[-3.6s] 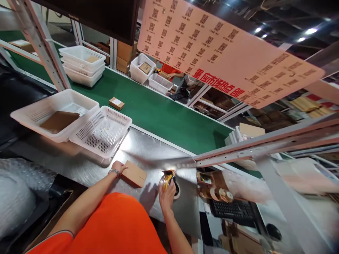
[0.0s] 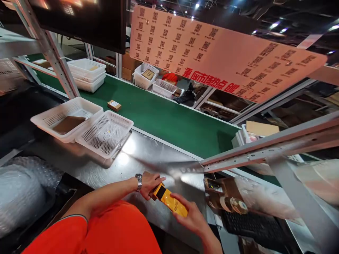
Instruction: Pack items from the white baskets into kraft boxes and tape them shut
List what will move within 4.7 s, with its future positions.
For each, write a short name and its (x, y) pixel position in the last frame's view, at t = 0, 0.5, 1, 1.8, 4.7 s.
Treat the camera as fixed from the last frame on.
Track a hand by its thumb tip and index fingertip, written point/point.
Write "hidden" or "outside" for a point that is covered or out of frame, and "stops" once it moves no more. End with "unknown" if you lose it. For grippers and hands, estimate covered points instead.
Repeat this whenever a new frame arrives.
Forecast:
small kraft box: (155, 190) (128, 174) (130, 175) (134, 176) (134, 164)
yellow tape dispenser: (172, 202) (152, 184) (158, 182) (166, 180) (172, 183)
white shipping label: (106, 136) (106, 136) (106, 136) (106, 136) (129, 161)
left hand: (150, 201)/(165, 181) (116, 178)/(126, 164) (128, 185)/(134, 167) (129, 185)/(135, 167) (135, 167)/(135, 166)
right hand: (173, 212)/(167, 196) (156, 193)/(150, 180) unknown

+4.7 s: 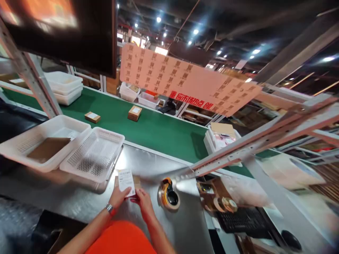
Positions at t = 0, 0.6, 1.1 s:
white shipping label: (126, 182) (134, 189) (143, 205)
left hand: (133, 187)/(132, 186) (140, 194)/(138, 194) (144, 199)/(137, 191)
right hand: (136, 189)/(132, 194) (146, 202)/(142, 204) (151, 203)/(145, 206)

